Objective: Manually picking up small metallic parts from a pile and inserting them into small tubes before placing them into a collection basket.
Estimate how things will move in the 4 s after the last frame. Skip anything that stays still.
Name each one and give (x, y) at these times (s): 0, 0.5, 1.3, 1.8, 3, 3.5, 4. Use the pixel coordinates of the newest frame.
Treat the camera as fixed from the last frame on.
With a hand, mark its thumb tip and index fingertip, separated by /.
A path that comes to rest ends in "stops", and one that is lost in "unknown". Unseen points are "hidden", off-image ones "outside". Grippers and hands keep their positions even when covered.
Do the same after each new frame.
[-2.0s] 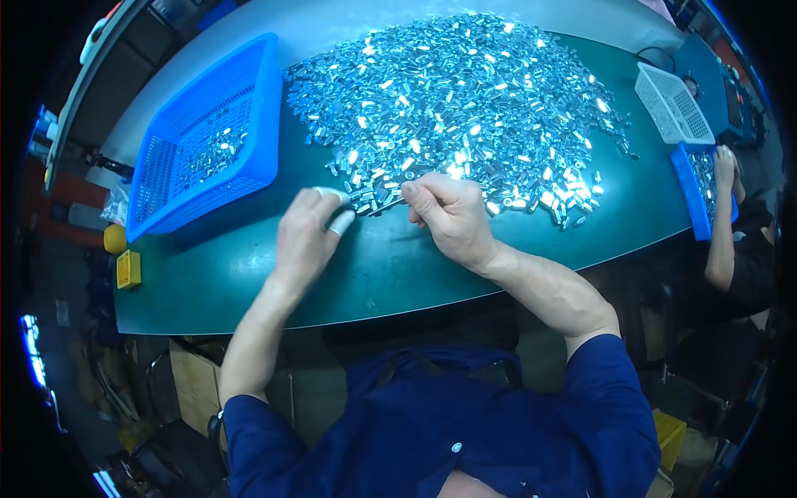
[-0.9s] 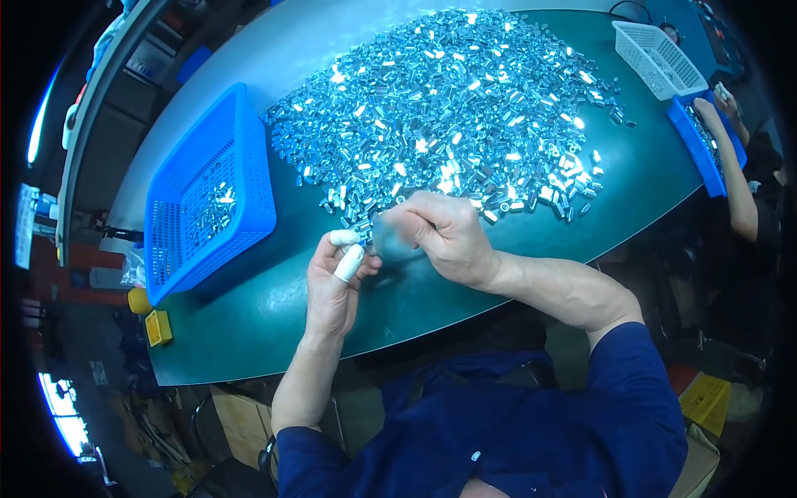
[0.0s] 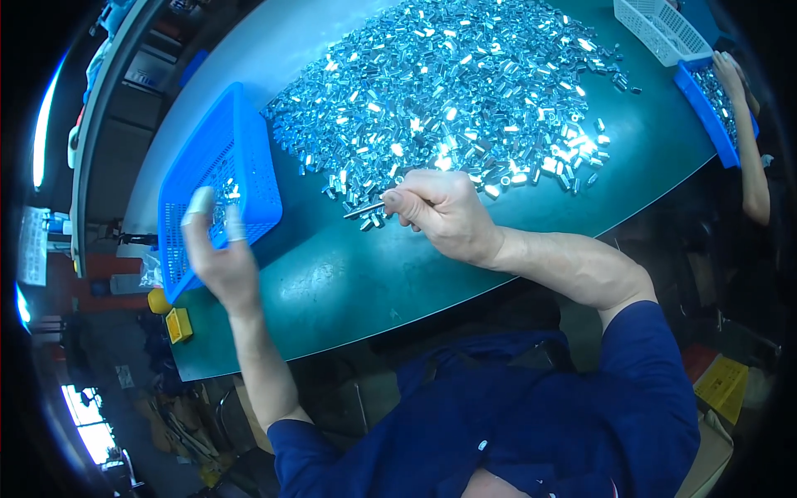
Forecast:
thin metal rod tool: (365, 209) (365, 213) (368, 218) (367, 226) (361, 217) (361, 222) (368, 229)
small shiny metal tube: hidden (328, 201) (354, 226) (362, 231) hidden hidden hidden
small shiny metal tube: hidden hidden hidden hidden (330, 227) (341, 233) (356, 237)
left hand: (241, 206)/(224, 191) (323, 209)/(319, 198) (355, 235)/(352, 219) (361, 239)/(357, 226) (332, 238)/(329, 220) (342, 246)/(337, 232) (359, 248)/(354, 233)
right hand: (387, 196)/(393, 212) (381, 204)/(389, 211) (382, 208)/(389, 212) (373, 224)/(398, 234) (378, 209)/(393, 222) (379, 217)/(392, 223) (381, 222)/(391, 231)

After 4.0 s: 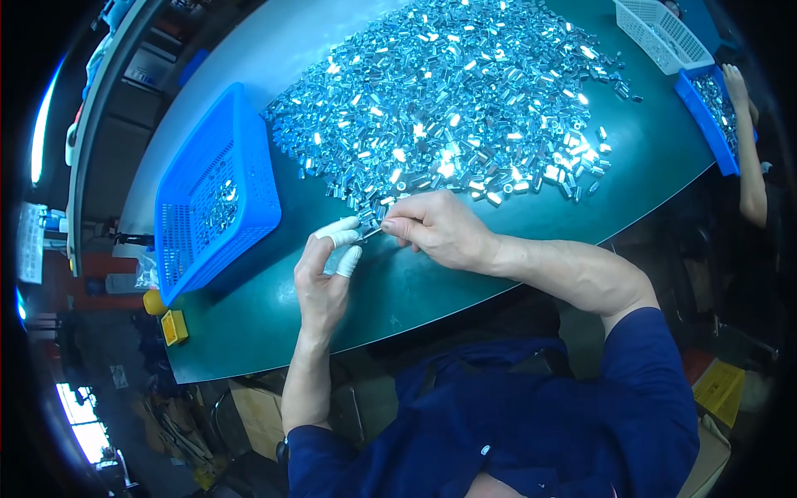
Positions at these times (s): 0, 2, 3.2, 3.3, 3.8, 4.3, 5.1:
thin metal rod tool: (371, 233) (366, 233) (366, 224) (367, 229) (376, 220) (373, 229) (375, 206)
small shiny metal tube: hidden hidden (342, 229) (350, 235) (367, 229) (360, 235) hidden
left hand: (362, 251)/(357, 237) (353, 245)/(349, 231) (338, 241)/(331, 228) (346, 245)/(339, 232) (368, 243)/(360, 232) (364, 245)/(358, 232) (269, 213)/(258, 194)
right hand: (385, 226)/(394, 235) (380, 231)/(400, 236) (383, 217)/(394, 221) (383, 221)/(391, 220) (384, 219)/(410, 228) (384, 217)/(394, 233) (394, 193)/(402, 221)

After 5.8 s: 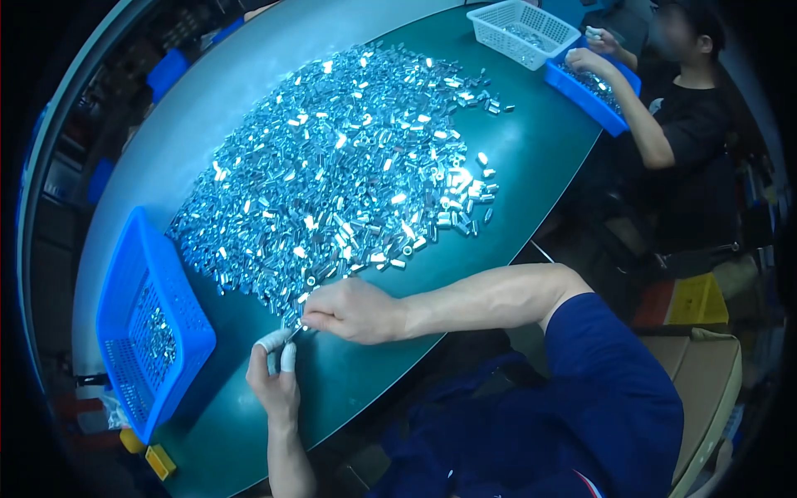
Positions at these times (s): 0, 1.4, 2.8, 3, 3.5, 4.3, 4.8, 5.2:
thin metal rod tool: (298, 330) (302, 341) (306, 336) (306, 339) (299, 317) (292, 308) (297, 312) (297, 317)
left hand: (289, 346)/(282, 337) (305, 355)/(297, 343) (309, 350)/(299, 345) (310, 349)/(301, 344) (284, 344)/(277, 340) (285, 331)/(274, 316) (283, 331)/(276, 321) (288, 337)/(281, 329)
right hand: (307, 322)/(313, 320) (315, 349)/(317, 338) (319, 346)/(325, 334) (310, 342)/(324, 332) (308, 305)/(323, 307) (303, 290)/(320, 297) (307, 299)/(315, 296) (310, 302)/(318, 299)

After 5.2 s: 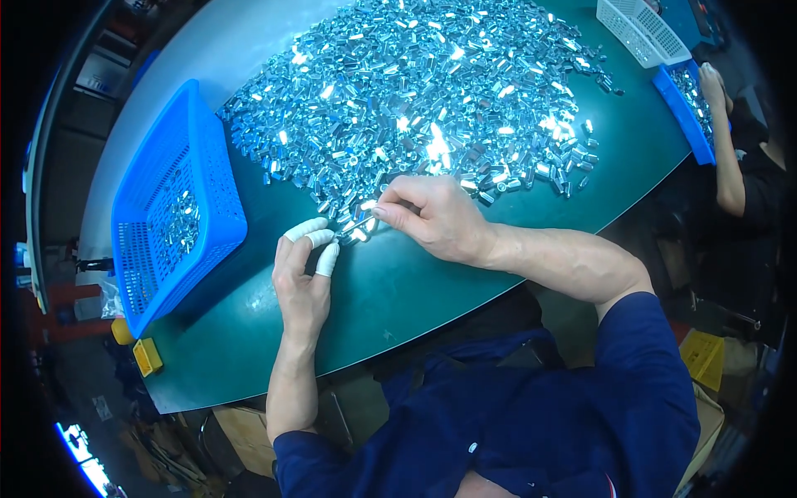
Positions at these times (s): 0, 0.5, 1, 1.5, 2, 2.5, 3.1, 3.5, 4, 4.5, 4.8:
thin metal rod tool: (357, 225) (362, 240) (354, 244) (356, 239) (361, 211) (349, 221) (356, 230) (356, 230) (356, 236) (357, 245) (352, 241)
small shiny metal tube: (337, 238) (348, 247) (345, 253) (344, 245) (278, 237) hidden hidden hidden hidden hidden hidden
left hand: (334, 247)/(330, 235) (348, 256)/(343, 246) (353, 261)/(344, 247) (348, 252)/(339, 245) (273, 247)/(264, 241) (343, 249)/(334, 238) (337, 247)/(327, 240) (344, 256)/(334, 249) (338, 256)/(331, 248) (347, 261)/(343, 255) (346, 260)/(337, 251)
right hand: (379, 212)/(387, 211) (376, 237)/(388, 231) (366, 239)/(383, 240) (365, 244)/(368, 234) (380, 197)/(397, 214) (371, 204)/(388, 213) (373, 215)/(390, 216) (376, 214)/(387, 214) (377, 221)/(387, 218) (361, 250)/(381, 245) (357, 248)/(379, 244)

